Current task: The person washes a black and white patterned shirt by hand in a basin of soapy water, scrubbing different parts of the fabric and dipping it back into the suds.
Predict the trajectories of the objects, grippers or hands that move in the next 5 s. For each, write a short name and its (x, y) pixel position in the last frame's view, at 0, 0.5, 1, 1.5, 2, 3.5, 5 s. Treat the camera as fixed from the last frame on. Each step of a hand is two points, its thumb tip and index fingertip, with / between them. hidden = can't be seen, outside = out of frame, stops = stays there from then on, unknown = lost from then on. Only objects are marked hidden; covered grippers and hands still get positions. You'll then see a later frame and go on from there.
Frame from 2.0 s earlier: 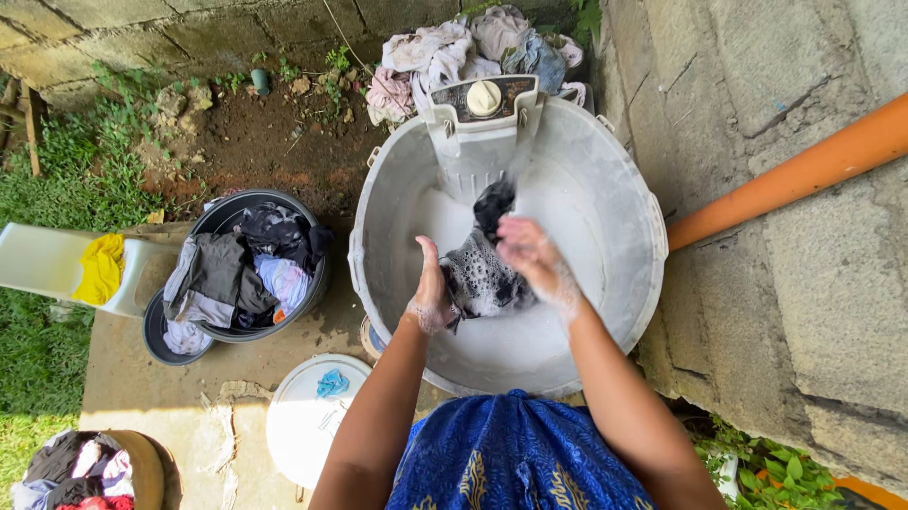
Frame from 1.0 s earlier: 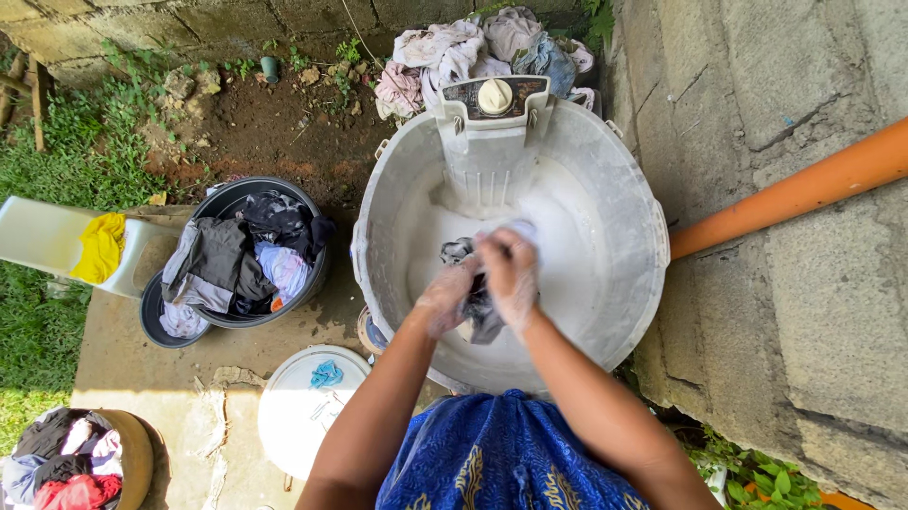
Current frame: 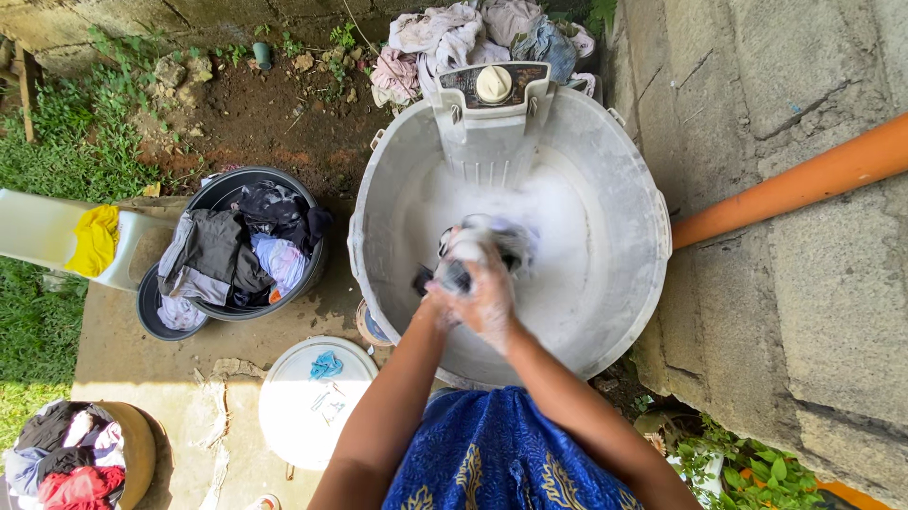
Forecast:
black and white patterned shirt: (480, 255) (499, 262) (475, 265) (506, 280) (474, 241) (482, 249) (478, 227)
left hand: (438, 239)/(476, 247) (474, 233)/(506, 240) (450, 252)/(462, 249) (491, 251)/(509, 247) (407, 217)/(460, 246) (405, 225)/(445, 235) (444, 224)/(474, 201)
right hand: (432, 289)/(451, 254) (460, 256)/(472, 268) (508, 282)/(506, 247) (505, 218)/(510, 234) (541, 210)/(552, 198) (563, 224)/(574, 232) (482, 277)/(498, 237)

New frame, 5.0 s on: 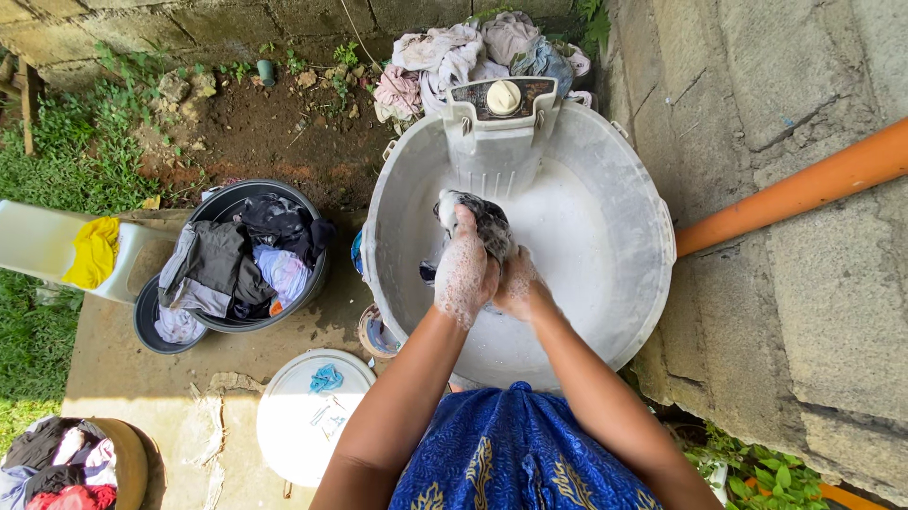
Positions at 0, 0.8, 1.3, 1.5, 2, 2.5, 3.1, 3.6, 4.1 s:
black and white patterned shirt: (482, 231) (487, 256) (479, 273) (505, 273) (493, 268) (480, 246) (480, 265) (483, 270) (490, 275)
left hand: (450, 228)/(479, 205) (509, 263)/(508, 254) (435, 244)/(474, 244) (468, 253)/(494, 251) (470, 237)/(496, 248) (341, 231)/(414, 218) (440, 235)/(463, 238) (450, 254)/(466, 248) (457, 298)/(473, 296)
right hand: (486, 280)/(501, 241) (490, 237)/(487, 205) (507, 275)/(522, 230) (452, 280)/(468, 262) (514, 243)/(510, 250) (557, 229)/(550, 230) (546, 274)/(545, 265) (571, 265)/(564, 258) (585, 256)/(572, 247)

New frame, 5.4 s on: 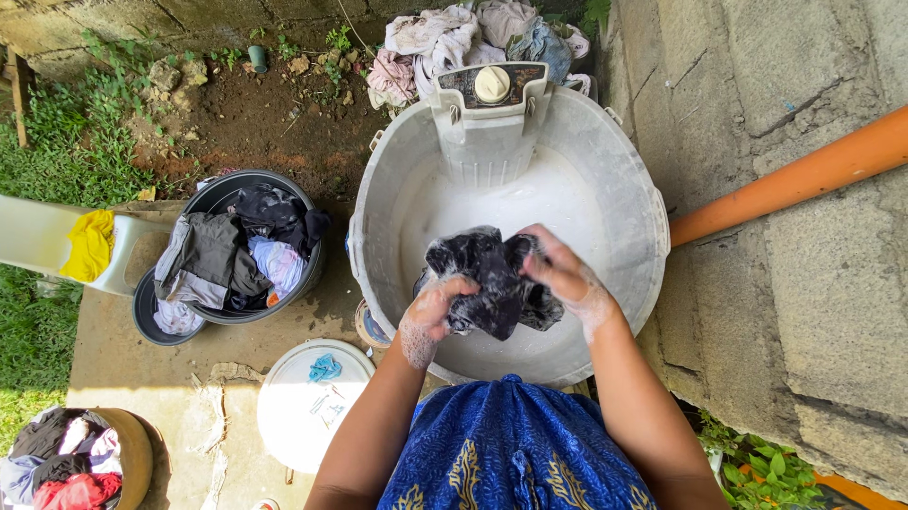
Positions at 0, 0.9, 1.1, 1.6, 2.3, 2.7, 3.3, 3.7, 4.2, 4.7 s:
black and white patterned shirt: (490, 280) (498, 259) (489, 259) (473, 268) (499, 264) (478, 235) (489, 288) (500, 279) (486, 231) (496, 254)
left hand: (472, 285)/(482, 280) (458, 250)/(458, 252) (436, 225)/(499, 237) (365, 230)/(418, 217) (500, 247)/(519, 247) (429, 212)/(458, 222) (424, 259)/(471, 250) (475, 261)/(497, 253) (467, 203)/(483, 197) (485, 276)/(484, 259)
right hand: (525, 257)/(517, 253) (466, 278)/(466, 281) (531, 205)/(526, 215) (508, 276)/(516, 258) (473, 257)/(480, 263) (543, 227)/(551, 212) (449, 292)/(458, 265) (472, 251)/(479, 258) (498, 261)/(499, 245) (495, 211)/(496, 198)

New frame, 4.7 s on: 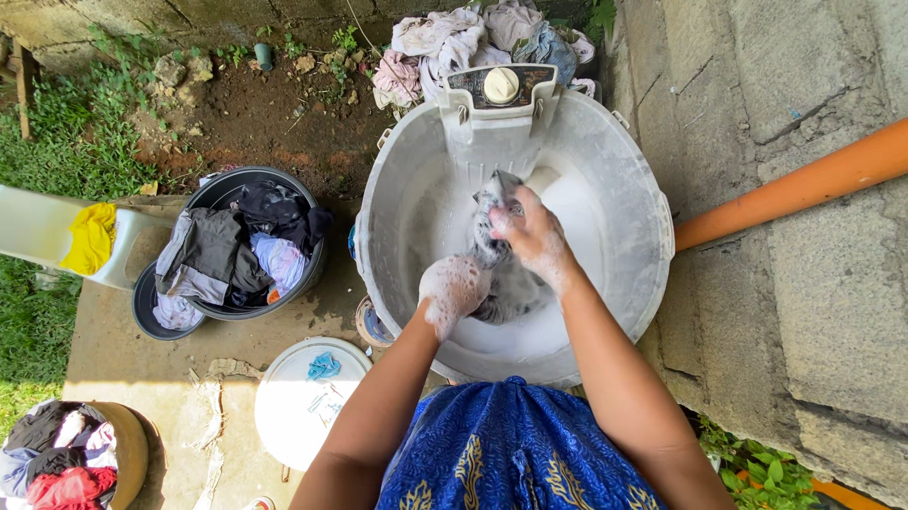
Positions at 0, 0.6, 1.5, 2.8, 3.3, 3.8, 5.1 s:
black and white patterned shirt: (499, 255) (471, 260) (466, 254) (495, 276) (504, 275) (487, 224) (483, 251)
left hand: (488, 276)/(487, 260) (435, 228)/(479, 231) (427, 229)/(438, 223) (446, 231)/(467, 236) (485, 246)/(509, 250) (440, 217)/(491, 235) (456, 214)/(472, 222)
right hand: (501, 212)/(501, 199) (470, 289)/(480, 255) (501, 288)/(527, 256) (546, 247)/(532, 243) (491, 254)/(489, 262) (541, 207)/(548, 182) (524, 217)/(539, 229)

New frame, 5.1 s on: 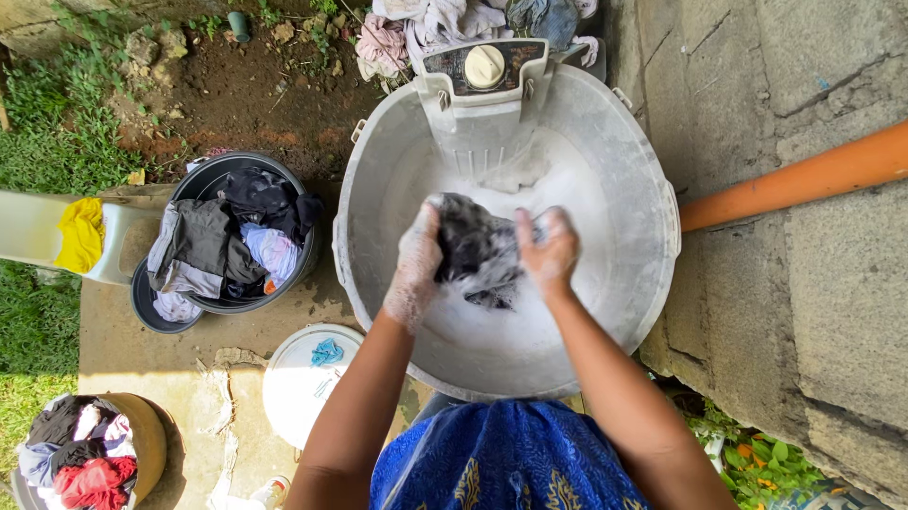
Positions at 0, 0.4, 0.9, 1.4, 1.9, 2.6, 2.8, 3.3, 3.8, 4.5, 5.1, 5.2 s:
black and white patterned shirt: (475, 252) (493, 246) (495, 274) (503, 250) (436, 245) (476, 271) (479, 248) (504, 267) (492, 257) (459, 267) (472, 259) (465, 260)
left hand: (443, 214)/(463, 219) (492, 279)/(493, 287) (490, 286)/(488, 296) (498, 248)/(494, 264) (370, 234)/(416, 217) (461, 227)/(473, 236) (435, 222)/(477, 225) (487, 280)/(461, 237) (464, 270)/(472, 266) (467, 298)/(462, 265) (428, 244)/(442, 242) (435, 246)/(452, 248)
right hand: (517, 214)/(535, 226) (538, 274)/(525, 260) (504, 294)/(502, 278) (487, 271)/(480, 236) (505, 254)/(504, 207) (489, 255)/(497, 246) (505, 258)/(513, 228) (500, 223)/(491, 225) (516, 247)/(519, 206) (482, 253)/(470, 248) (522, 244)/(519, 224) (510, 250)/(504, 238)

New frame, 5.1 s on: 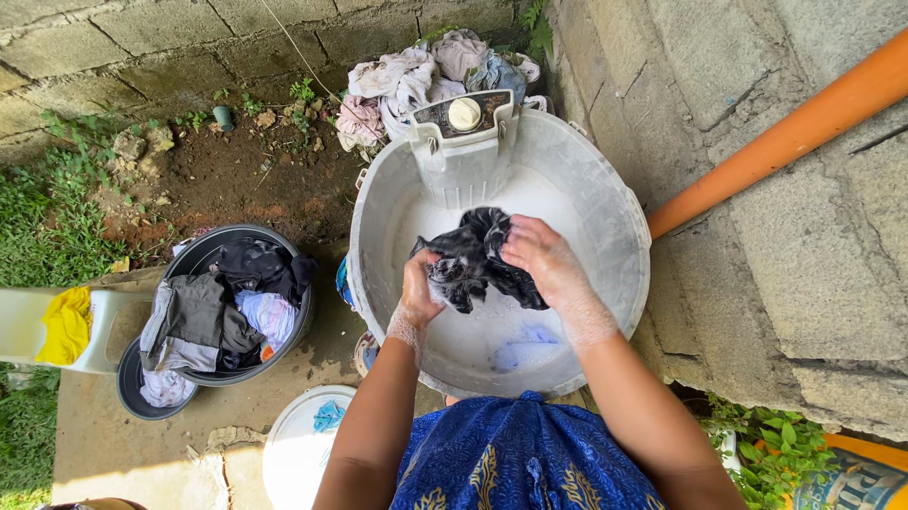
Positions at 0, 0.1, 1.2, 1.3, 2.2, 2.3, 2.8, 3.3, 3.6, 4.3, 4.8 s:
black and white patterned shirt: (478, 261) (471, 264) (458, 273) (480, 269) (439, 250) (439, 222) (465, 240) (458, 264) (504, 286) (473, 276) (452, 282)
left hand: (436, 255)/(448, 251) (443, 255)/(458, 254) (445, 250)/(463, 256) (469, 247)/(480, 253) (460, 220)/(475, 232) (469, 233)/(466, 234) (463, 292)/(464, 277) (420, 228)/(444, 238) (482, 251)/(488, 258) (431, 232)/(467, 239) (397, 247)/(418, 241)
right hand: (521, 239)/(516, 224) (510, 249)/(503, 241) (478, 267)/(480, 256) (428, 305)/(440, 296) (484, 252)/(493, 218) (492, 239)/(486, 212) (470, 202)/(468, 173) (489, 245)/(483, 226) (482, 222)/(489, 231) (480, 281)/(479, 225) (459, 278)/(453, 246)

